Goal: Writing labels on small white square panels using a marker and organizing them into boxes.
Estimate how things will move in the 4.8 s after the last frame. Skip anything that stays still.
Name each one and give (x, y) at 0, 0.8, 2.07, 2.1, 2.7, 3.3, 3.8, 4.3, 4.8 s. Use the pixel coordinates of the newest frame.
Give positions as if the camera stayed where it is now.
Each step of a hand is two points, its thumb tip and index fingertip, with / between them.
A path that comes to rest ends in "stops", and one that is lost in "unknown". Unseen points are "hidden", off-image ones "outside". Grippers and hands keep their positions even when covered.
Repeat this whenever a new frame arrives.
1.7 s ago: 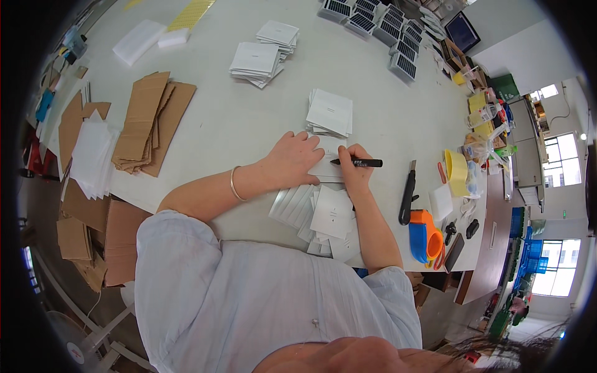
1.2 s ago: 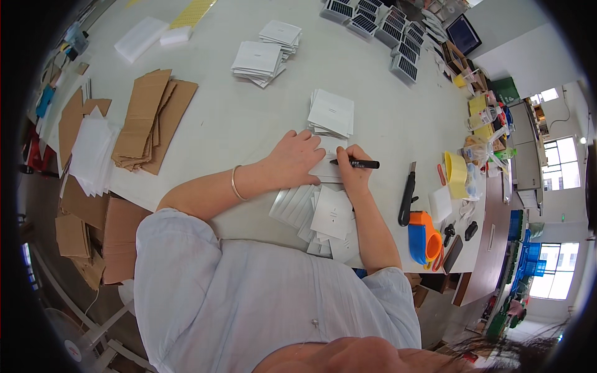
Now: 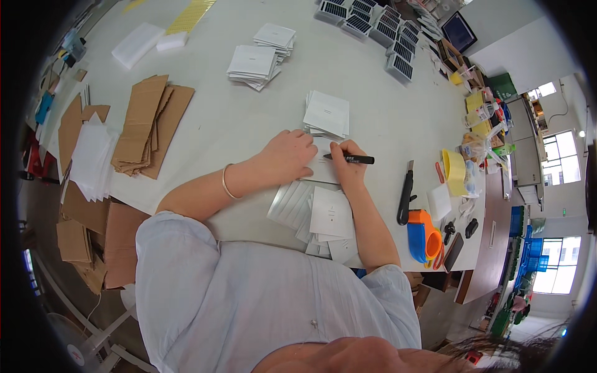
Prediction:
black marker pen: (352, 159) (352, 163) (352, 155) (352, 155) (353, 159) (351, 161) (370, 159) (351, 155) (353, 160)
white square panel: hidden hidden (322, 159) (322, 159) (322, 159) (322, 159) (329, 176) (330, 212) (330, 212)
left hand: (309, 174)/(306, 156) (309, 180)/(305, 158) (314, 198)/(306, 175) (313, 189)/(305, 168) (306, 180)/(302, 155) (306, 179)/(303, 155) (310, 192)/(306, 165) (306, 180)/(302, 154) (307, 181)/(305, 154)
right hand: (332, 144)/(336, 154) (331, 150)/(336, 161) (333, 141)/(337, 152) (331, 141)/(336, 152) (333, 145)/(338, 156) (330, 148)/(335, 158) (357, 139)/(357, 152) (330, 142)/(335, 151) (332, 148)/(337, 157)

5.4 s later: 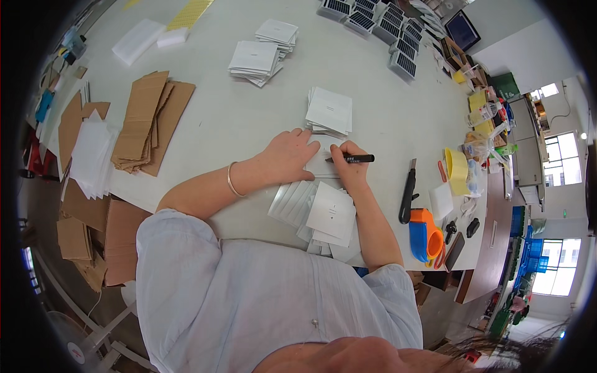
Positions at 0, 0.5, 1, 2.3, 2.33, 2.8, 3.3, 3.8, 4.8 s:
black marker pen: (352, 159) (369, 161) (370, 159) (365, 156) (365, 155) (366, 157) (365, 158) (371, 156) (349, 154)
white square panel: (323, 158) (329, 165) (333, 163) (333, 165) (333, 164) (332, 163) (328, 160) (324, 155) (325, 225)
left hand: (308, 178)/(306, 152) (314, 179)/(313, 156) (307, 165)/(308, 153) (322, 179)/(313, 153) (322, 179)/(313, 153) (320, 180)/(314, 152) (313, 179)/(310, 151) (307, 172)/(308, 147) (302, 178)/(301, 151)
right hand: (331, 148)/(337, 158) (357, 141)/(358, 155) (359, 139)/(358, 152) (356, 136)/(354, 149) (356, 136)/(354, 149) (356, 137)/(354, 150) (354, 139)/(353, 152) (363, 135)/(360, 147) (328, 141)/(332, 151)

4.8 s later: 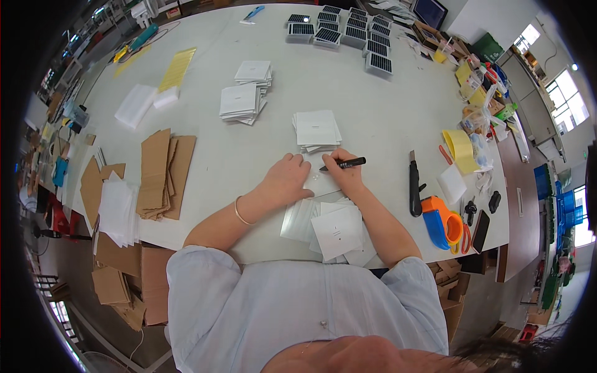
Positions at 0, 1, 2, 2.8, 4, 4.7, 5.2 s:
black marker pen: (345, 164) (346, 168) (361, 164) (349, 160) (350, 165) (366, 159) (349, 161)
white square panel: (321, 176) (321, 176) (322, 174) (335, 228) (335, 228) (335, 228) hidden
white square panel: hidden hidden hidden (323, 172) (323, 172) (338, 200) (341, 221)
left hand: (308, 196)/(301, 173) (314, 197)/(303, 175) (311, 195)/(303, 173) (308, 189)/(306, 178) (316, 192)/(308, 173) (324, 219)/(319, 197) (309, 188)/(302, 181)
right hand: (323, 158)/(329, 165) (323, 162)/(331, 170) (344, 150)/(348, 162) (328, 152)/(335, 160) (329, 160)/(336, 168) (352, 143)/(355, 156) (328, 153)/(334, 162)

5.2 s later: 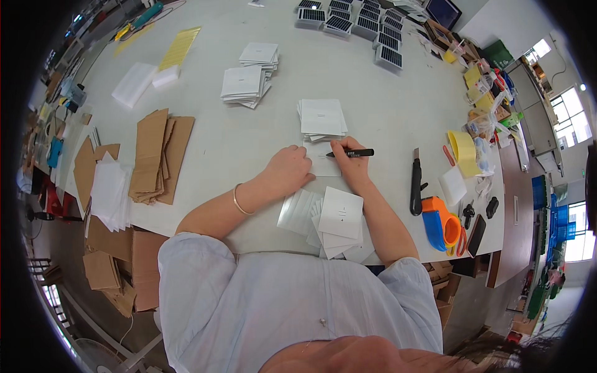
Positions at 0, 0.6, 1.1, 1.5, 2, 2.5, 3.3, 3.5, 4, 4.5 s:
black marker pen: (352, 153) (350, 155) (353, 157) (352, 158) (368, 154) (375, 152) (372, 112) (366, 113) (361, 111) (348, 112)
white square panel: (324, 161) (324, 161) (324, 161) (324, 161) (327, 163) (343, 219) (361, 217) stops
left hand: (309, 178)/(302, 170) (314, 187)/(310, 174) (314, 184)/(311, 165) (314, 184)/(311, 164) (313, 179)/(311, 163) (317, 234)/(326, 209) (327, 145)/(323, 99) (323, 143)/(323, 97) (320, 147)/(315, 99) (325, 146)/(316, 105)
right hand: (331, 143)/(337, 153) (331, 145)/(337, 154) (332, 149)/(340, 159) (331, 151)/(339, 161) (353, 139)/(356, 153) (365, 134)/(365, 147) (365, 95)/(362, 106) (357, 98)/(356, 109) (343, 98)/(348, 110) (328, 103)/(335, 112)

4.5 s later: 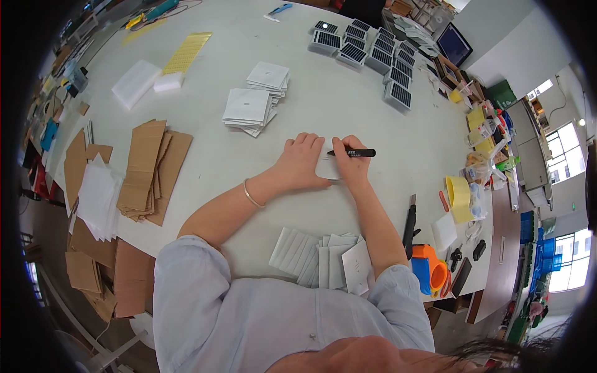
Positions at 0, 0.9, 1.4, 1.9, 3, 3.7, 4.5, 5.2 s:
black marker pen: (353, 153) (356, 163) (355, 164) (371, 161) (352, 157) (355, 166) (356, 157) (357, 163)
white square panel: (326, 161) (326, 161) (326, 161) (331, 160) (315, 214) (315, 214) hidden hidden
white square panel: hidden hidden hidden hidden (327, 163) (327, 163) (323, 213) (319, 213)
left hand: (324, 184)/(321, 141) (325, 185)/(321, 143) (325, 185)/(322, 144) (325, 185)/(320, 143) (323, 190)/(314, 166) (317, 182)/(313, 161) (311, 230)/(313, 207) (319, 181)/(318, 153)
right hand: (333, 140)/(340, 151) (337, 150)/(345, 161) (335, 151)/(344, 163) (353, 144)/(356, 157) (332, 146)/(340, 157) (334, 153)/(341, 165) (339, 143)/(345, 155) (338, 149)/(345, 161)

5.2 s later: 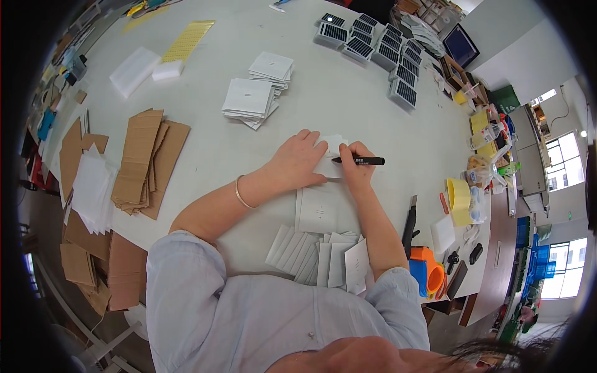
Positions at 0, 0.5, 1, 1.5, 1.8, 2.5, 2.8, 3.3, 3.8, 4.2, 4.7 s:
white square panel: (328, 157) (328, 157) (324, 201) (327, 209) (327, 209) (327, 209) (327, 209) hidden hidden hidden hidden
white square panel: hidden hidden (326, 156) (326, 156) (326, 156) (326, 156) (328, 157) (320, 215) stops
white square panel: hidden hidden hidden hidden hidden hidden hidden (325, 155) (325, 155) (325, 155) (327, 195)
left hand: (319, 178)/(320, 149) (321, 178)/(319, 150) (318, 216)/(318, 190) (317, 178)/(312, 155) (317, 178)/(314, 154) (316, 177)/(313, 154) (317, 177)/(318, 153) (314, 210)/(313, 186) (314, 179)/(311, 155) (314, 176)/(314, 154) (309, 209)/(315, 191)
right hand: (340, 146)/(347, 158) (339, 148)/(346, 161) (347, 139)/(352, 153) (333, 141)/(339, 150) (330, 142)/(336, 150) (337, 147)/(344, 159) (346, 143)/(352, 157) (335, 140)/(341, 151) (338, 145)/(345, 156) (336, 146)/(344, 159) (353, 137)/(355, 151)

